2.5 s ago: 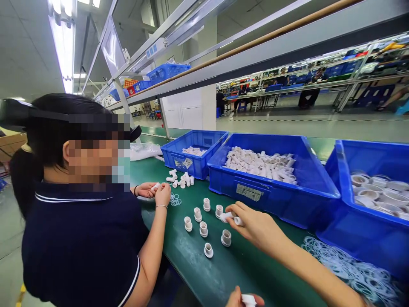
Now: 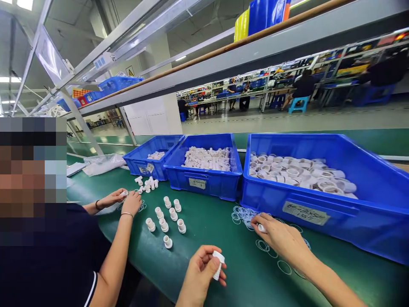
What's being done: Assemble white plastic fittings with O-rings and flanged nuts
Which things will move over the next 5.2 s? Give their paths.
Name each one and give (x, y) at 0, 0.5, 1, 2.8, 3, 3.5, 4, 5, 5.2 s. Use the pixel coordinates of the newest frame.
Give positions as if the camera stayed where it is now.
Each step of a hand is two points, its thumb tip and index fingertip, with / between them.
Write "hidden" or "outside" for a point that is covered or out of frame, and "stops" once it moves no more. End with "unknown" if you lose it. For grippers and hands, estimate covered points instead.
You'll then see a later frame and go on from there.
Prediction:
white plastic fitting: (218, 264) (220, 269) (217, 259) hidden (191, 213) stops
white plastic fitting: (261, 228) (244, 230) (236, 253) hidden (235, 245) (226, 260) (221, 274) (219, 260) (221, 262)
thin translucent O-ring: hidden (236, 220) (216, 253) hidden hidden hidden hidden hidden hidden
thin translucent O-ring: hidden hidden hidden hidden hidden hidden (248, 228) (219, 257) (220, 256)
left hand: (209, 251)/(218, 251) (221, 261)/(223, 258) (221, 261)/(215, 245) unknown
right hand: (255, 222)/(254, 228) (239, 222)/(240, 228) (217, 245)/(223, 256) (226, 236)/(220, 226) (228, 237)/(220, 224) (225, 254)/(215, 239) (256, 232)/(254, 235) (222, 258)/(229, 272) (220, 256)/(229, 266)

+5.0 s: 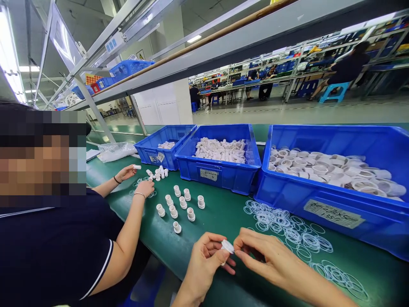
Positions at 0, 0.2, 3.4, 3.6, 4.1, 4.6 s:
white plastic fitting: (226, 249) (228, 251) hidden hidden (191, 215) (191, 215)
handful of white flanged nuts: hidden hidden (305, 185) (305, 185) (288, 188) (257, 194)

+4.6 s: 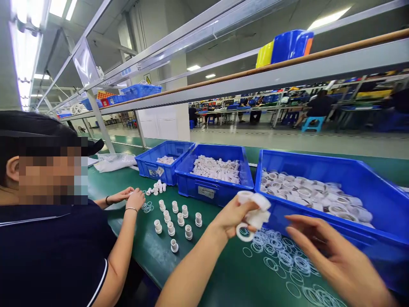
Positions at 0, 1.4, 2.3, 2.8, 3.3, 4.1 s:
white plastic fitting: (198, 219) (198, 219) (223, 245) (234, 256) stops
white plastic fitting: (189, 231) (216, 275) stops
white plastic fitting: (181, 219) (181, 219) (181, 219) (181, 219) (181, 219) (217, 257)
handful of white flanged nuts: (253, 213) (206, 303) (188, 296) (198, 302) outside (186, 306)
white flanged nut: hidden (208, 277) (219, 280) stops
white flanged nut: hidden hidden (221, 250) (232, 259) stops
white flanged nut: hidden hidden hidden (205, 288) (205, 245) (213, 261)
left hand: (268, 206)/(261, 202) (194, 286)/(215, 303) (180, 261)/(192, 265) (176, 252)/(171, 257) (179, 253)/(176, 249) (177, 266)/(190, 271)

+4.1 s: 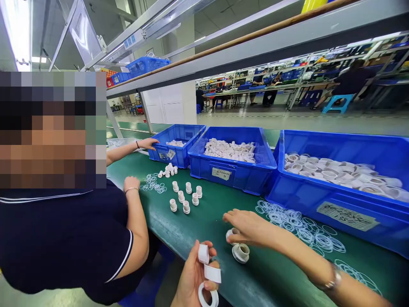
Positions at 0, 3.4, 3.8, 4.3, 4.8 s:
white flanged nut: hidden (186, 255) (173, 202) (172, 201) (179, 218)
left hand: (197, 240)/(209, 245) (181, 240)/(187, 244) (168, 243)/(182, 242) (166, 246)/(176, 248) (159, 234)/(167, 234)
right hand: (229, 237)/(226, 228) (194, 266)/(186, 266) (175, 207)/(169, 200) (172, 204)/(171, 202) (178, 221)/(182, 221)

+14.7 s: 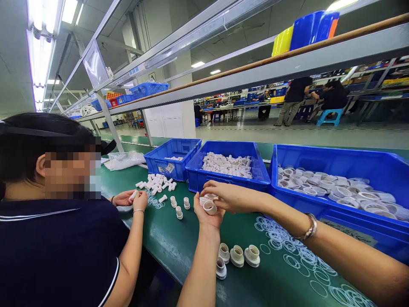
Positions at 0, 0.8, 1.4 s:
handful of white flanged nuts: (209, 203) (207, 211) (214, 221)
right hand: (215, 202)/(203, 198) (210, 192)/(210, 190) (211, 193)/(208, 192)

